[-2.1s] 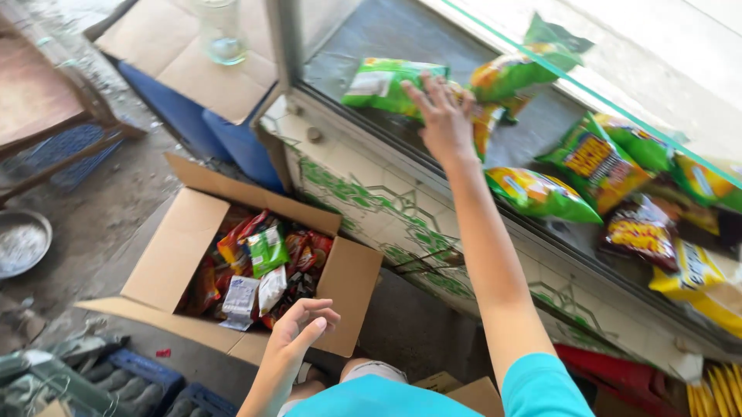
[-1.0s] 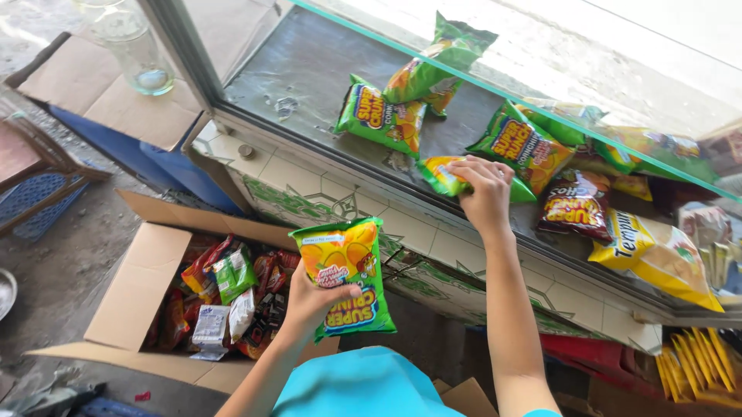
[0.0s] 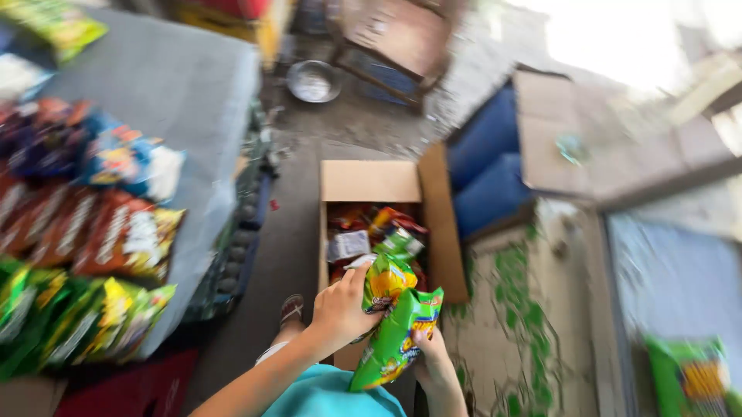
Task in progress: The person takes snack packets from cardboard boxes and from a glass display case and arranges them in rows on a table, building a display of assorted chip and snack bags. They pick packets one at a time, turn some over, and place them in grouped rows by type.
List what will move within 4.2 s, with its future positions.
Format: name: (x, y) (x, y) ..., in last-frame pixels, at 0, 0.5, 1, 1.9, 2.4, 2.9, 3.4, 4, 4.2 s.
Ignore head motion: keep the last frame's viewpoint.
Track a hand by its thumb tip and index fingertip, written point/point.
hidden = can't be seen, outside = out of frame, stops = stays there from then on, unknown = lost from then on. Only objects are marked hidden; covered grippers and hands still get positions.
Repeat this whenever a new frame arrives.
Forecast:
green Super Crunch corn chips bag: (388, 281) (215, 292) (34, 272) (59, 190) (82, 179) (42, 172) (102, 55) (80, 102) (88, 113)
green Super Crunch corn chips bag: (398, 338) (341, 299) (229, 202) (55, 87) (63, 109) outside stops
left hand: (388, 313)/(369, 259) (230, 297)/(221, 260) (38, 278)/(55, 242) (59, 197)/(56, 216) (84, 183)/(76, 204) (60, 173)/(47, 199) (134, 106)/(71, 90) (169, 169)/(165, 172) (208, 189)/(202, 197)
right hand: (423, 333)/(410, 311) (385, 293)/(329, 281) (240, 216)/(251, 198) (74, 92)/(63, 83) (78, 110)/(72, 96) (124, 113)/(105, 111) (132, 40)/(91, 61) (92, 104)/(82, 95) (95, 119)/(84, 107)

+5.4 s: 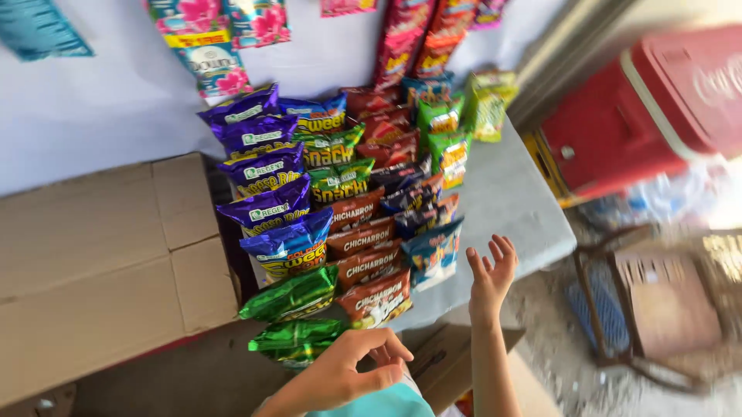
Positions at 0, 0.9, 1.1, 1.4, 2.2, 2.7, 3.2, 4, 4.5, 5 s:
left hand: (401, 376)/(403, 366) outside outside outside outside outside outside outside outside outside
right hand: (471, 251)/(498, 236) outside outside outside outside outside outside outside outside outside

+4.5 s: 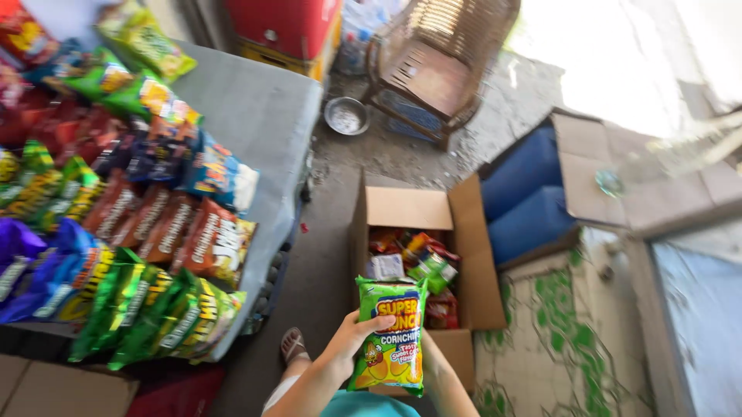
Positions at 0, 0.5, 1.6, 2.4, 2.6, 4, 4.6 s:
green Super Crunch corn chips bag: (391, 336) (297, 306) (197, 231) (213, 237) (214, 232) (230, 138) (225, 146)
green Super Crunch corn chips bag: (436, 299) (349, 251) (243, 131) (194, 132) (194, 138) (180, 133) (180, 133)
left hand: (392, 322)/(398, 316) (273, 285)/(294, 280) (168, 233)/(176, 226) (201, 236)/(197, 241) (204, 230)/(202, 235) (235, 177)/(212, 182) (236, 184)/(215, 189)
right hand: (410, 317)/(386, 319) (360, 284)/(343, 278) (258, 122)/(230, 150) (204, 132)/(198, 131) (201, 139)/(196, 137) (240, 144)/(227, 137) (231, 151)/(221, 146)

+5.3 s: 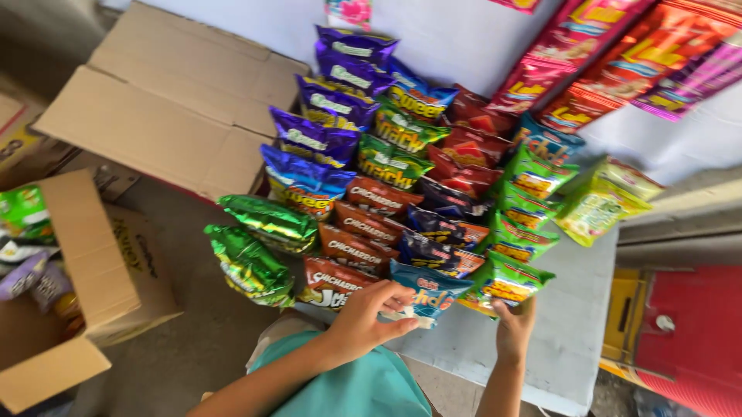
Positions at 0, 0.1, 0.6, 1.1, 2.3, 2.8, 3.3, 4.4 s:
green Super Crunch corn chips bag: (506, 285) (506, 284) (593, 288) stops
left hand: (415, 323)/(410, 296) (412, 322)/(408, 296) (243, 245)/(239, 195) (229, 224)/(242, 198) (270, 386)/(297, 359) outside outside outside
right hand: (496, 301)/(517, 281) (510, 300)/(536, 281) (486, 292)/(492, 285) (247, 324)/(251, 314) (233, 397)/(255, 389) outside outside outside

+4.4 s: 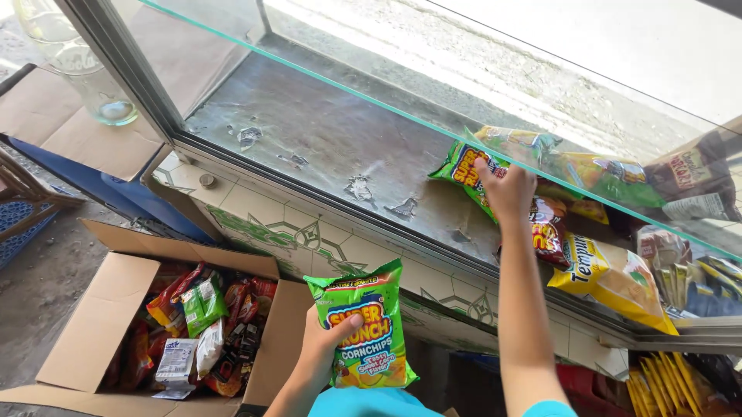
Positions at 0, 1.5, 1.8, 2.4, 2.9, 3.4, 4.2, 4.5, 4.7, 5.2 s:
green Super Crunch corn chips bag: (362, 328) outside outside outside outside outside outside outside outside outside
green Super Crunch corn chips bag: (475, 174) (246, 364) outside outside outside outside outside stops
left hand: (359, 318)/(363, 298) outside outside outside outside outside outside outside outside outside
right hand: (479, 160)/(500, 148) (242, 404)/(243, 388) outside outside outside outside outside outside outside outside

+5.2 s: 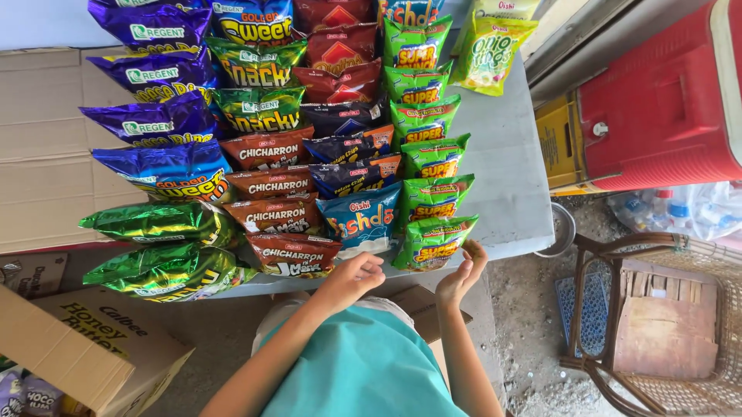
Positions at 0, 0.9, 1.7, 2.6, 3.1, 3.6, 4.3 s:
green Super Crunch corn chips bag: (435, 243) (454, 264) (352, 218) (447, 200) (505, 184) (553, 84) (463, 28)
yellow-green onion rings bag: (492, 54) (492, 54) (492, 54) (529, 152) (505, 215) stops
cream Cracklings snack bag: (504, 8) (504, 8) (504, 8) (522, 107) (505, 156) stops
left hand: (382, 278)/(380, 265) (422, 329)/(400, 236) (360, 229)/(347, 199) (453, 212)/(433, 188) (516, 193)/(494, 163) (511, 199)/(454, 157) (437, 225)/(450, 186)
right hand: (467, 262)/(471, 242) (490, 266)/(476, 245) (510, 158)/(531, 141) (534, 144)/(528, 119) (525, 216)/(548, 171) (535, 112)/(545, 81) (456, 45)/(465, 25)

